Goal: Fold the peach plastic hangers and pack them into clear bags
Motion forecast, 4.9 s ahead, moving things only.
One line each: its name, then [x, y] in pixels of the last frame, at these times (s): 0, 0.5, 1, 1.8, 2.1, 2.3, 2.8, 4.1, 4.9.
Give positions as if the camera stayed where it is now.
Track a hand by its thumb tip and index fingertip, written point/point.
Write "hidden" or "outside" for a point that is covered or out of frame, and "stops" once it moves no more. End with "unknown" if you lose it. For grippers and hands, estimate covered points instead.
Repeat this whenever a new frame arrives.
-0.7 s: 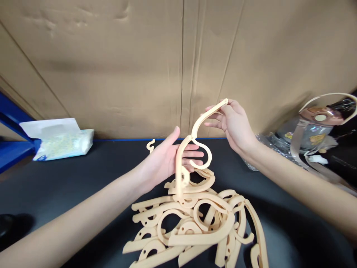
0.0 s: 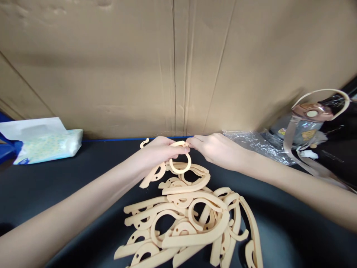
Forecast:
peach plastic folding hanger: [180, 147] [174, 141] [194, 129] [235, 148] [205, 131] [189, 126] [191, 137] hidden hidden
peach plastic folding hanger: [189, 179] [189, 179] [189, 179] [189, 179] [189, 179] [189, 179] [189, 179] [190, 177] [208, 168]
left hand: [194, 153]/[181, 157] [189, 140]/[168, 146] [183, 127]/[182, 139] [190, 133]/[186, 135] [188, 129]/[195, 145] [189, 137]/[193, 144] [188, 142]/[193, 149] [162, 146]/[154, 150] [185, 129]/[188, 137]
right hand: [200, 146]/[191, 148] [207, 134]/[207, 137] [198, 128]/[195, 137] [208, 112]/[204, 121] [223, 104]/[221, 109] [213, 123]/[216, 117] [204, 138]/[201, 137] [189, 165]/[194, 164] [193, 131]/[190, 129]

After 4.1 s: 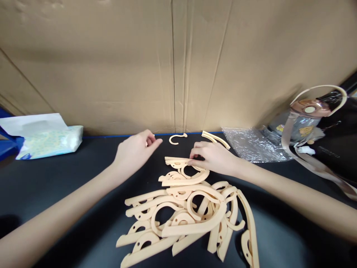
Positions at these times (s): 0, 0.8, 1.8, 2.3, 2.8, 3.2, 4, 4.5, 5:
peach plastic folding hanger: [189, 171] [206, 161] [246, 144] [247, 142] [192, 135] [179, 145] [180, 146] [171, 144] [182, 135]
left hand: [162, 142]/[153, 146] [184, 125]/[186, 133] [160, 135]/[159, 131] [189, 147]/[186, 148] [197, 130]/[197, 141] [194, 143]/[180, 149] [191, 152]/[185, 154] [191, 137]/[169, 144] [181, 124]/[186, 131]
right hand: [188, 160]/[193, 159] [191, 126]/[189, 125] [209, 120]/[204, 126] [229, 99]/[219, 102] [219, 114]/[227, 111] [195, 142]/[194, 136] [199, 143]/[193, 144] [200, 135]/[202, 138] [184, 136]/[186, 143]

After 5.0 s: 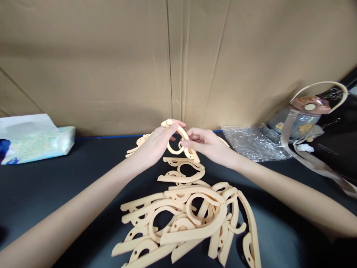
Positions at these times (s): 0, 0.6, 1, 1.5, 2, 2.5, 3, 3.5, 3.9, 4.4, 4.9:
peach plastic folding hanger: [180, 136] [191, 135] [242, 150] [189, 131] [183, 140] [178, 166] [142, 140] hidden hidden hidden hidden
peach plastic folding hanger: [183, 170] [183, 170] [183, 170] [183, 170] [183, 170] [183, 170] [183, 170] [182, 170] [193, 153] [221, 169] [216, 170]
left hand: [178, 124]/[184, 131] [185, 132]/[183, 146] [181, 135]/[182, 142] [179, 120]/[180, 138] [191, 135]/[185, 141] [187, 149]/[187, 152] [149, 135]/[147, 135] [168, 145]/[155, 152] [176, 130]/[179, 131] [185, 134]/[187, 143] [185, 137]/[182, 148]
right hand: [182, 137]/[184, 144] [195, 134]/[189, 134] [206, 112]/[202, 123] [215, 113]/[218, 109] [197, 138]/[193, 138] [206, 133]/[204, 136] [209, 129]/[211, 132] [188, 161]/[193, 162] [188, 134]/[190, 137] [194, 134]/[193, 136] [197, 136]/[194, 143]

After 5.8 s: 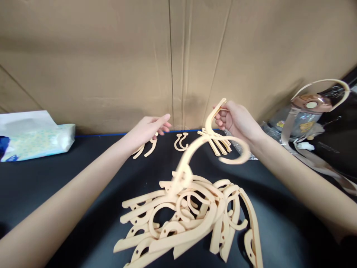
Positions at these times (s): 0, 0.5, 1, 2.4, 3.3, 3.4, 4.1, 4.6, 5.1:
peach plastic folding hanger: [208, 138] [185, 122] [183, 132] [174, 133] [196, 116] [199, 118] [201, 132] [212, 134] [216, 132]
left hand: [170, 115]/[169, 128] [184, 128]/[185, 132] [185, 126]/[191, 127] [176, 119]/[182, 127] [183, 123]/[179, 138] [184, 126]/[181, 137] [192, 134]/[194, 140] [198, 130]/[195, 140] [197, 133]/[196, 139]
right hand: [219, 106]/[215, 109] [201, 129]/[197, 122] [190, 132]/[188, 117] [199, 127]/[201, 132] [209, 111]/[204, 116] [201, 121]/[199, 121] [206, 130]/[199, 131] [210, 131]/[204, 134] [213, 131]/[209, 136]

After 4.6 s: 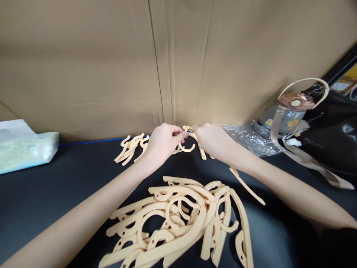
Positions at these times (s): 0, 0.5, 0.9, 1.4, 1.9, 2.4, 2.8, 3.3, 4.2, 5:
peach plastic folding hanger: [198, 138] [200, 137] [231, 153] [173, 126] [175, 136] [163, 137] [143, 147] hidden hidden hidden
peach plastic folding hanger: [190, 194] [190, 194] [190, 194] [190, 194] [190, 194] [190, 194] [190, 194] [190, 194] [190, 193] [192, 168]
left hand: [187, 133]/[184, 144] [187, 136]/[186, 143] [179, 139]/[173, 142] [172, 129]/[177, 134] [176, 137]/[178, 145] [168, 137]/[164, 144] [151, 137]/[147, 133] [167, 177]/[164, 173] [170, 184]/[169, 179] [174, 136]/[175, 143]
right hand: [200, 134]/[195, 137] [203, 133]/[201, 138] [201, 120]/[199, 128] [199, 122]/[200, 119] [191, 136]/[182, 132] [199, 130]/[201, 137] [203, 132]/[203, 132] [196, 134]/[198, 137] [179, 181]/[190, 180] [171, 144]/[179, 149]

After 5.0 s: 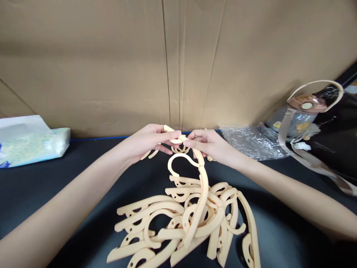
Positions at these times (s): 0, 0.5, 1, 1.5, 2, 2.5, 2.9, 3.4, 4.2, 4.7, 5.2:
peach plastic folding hanger: [200, 167] [219, 167] [244, 152] [234, 149] [232, 151] [216, 144] [194, 126] [179, 144] [176, 153] [176, 152] [178, 155]
left hand: [183, 135]/[183, 142] [186, 133]/[188, 143] [176, 136]/[171, 145] [161, 135]/[156, 134] [174, 139]/[172, 139] [220, 150]/[219, 159] [200, 133]/[197, 139] [197, 145]/[187, 145] [194, 143]/[192, 152] [195, 143]/[194, 149] [197, 149]/[195, 154]
right hand: [181, 142]/[187, 147] [201, 137]/[194, 139] [207, 120]/[205, 130] [206, 125]/[207, 134] [204, 126]/[205, 136] [233, 93]/[232, 94] [239, 98]/[235, 97] [197, 135]/[194, 135] [203, 133]/[201, 137] [201, 133]/[201, 135] [204, 130]/[206, 134]

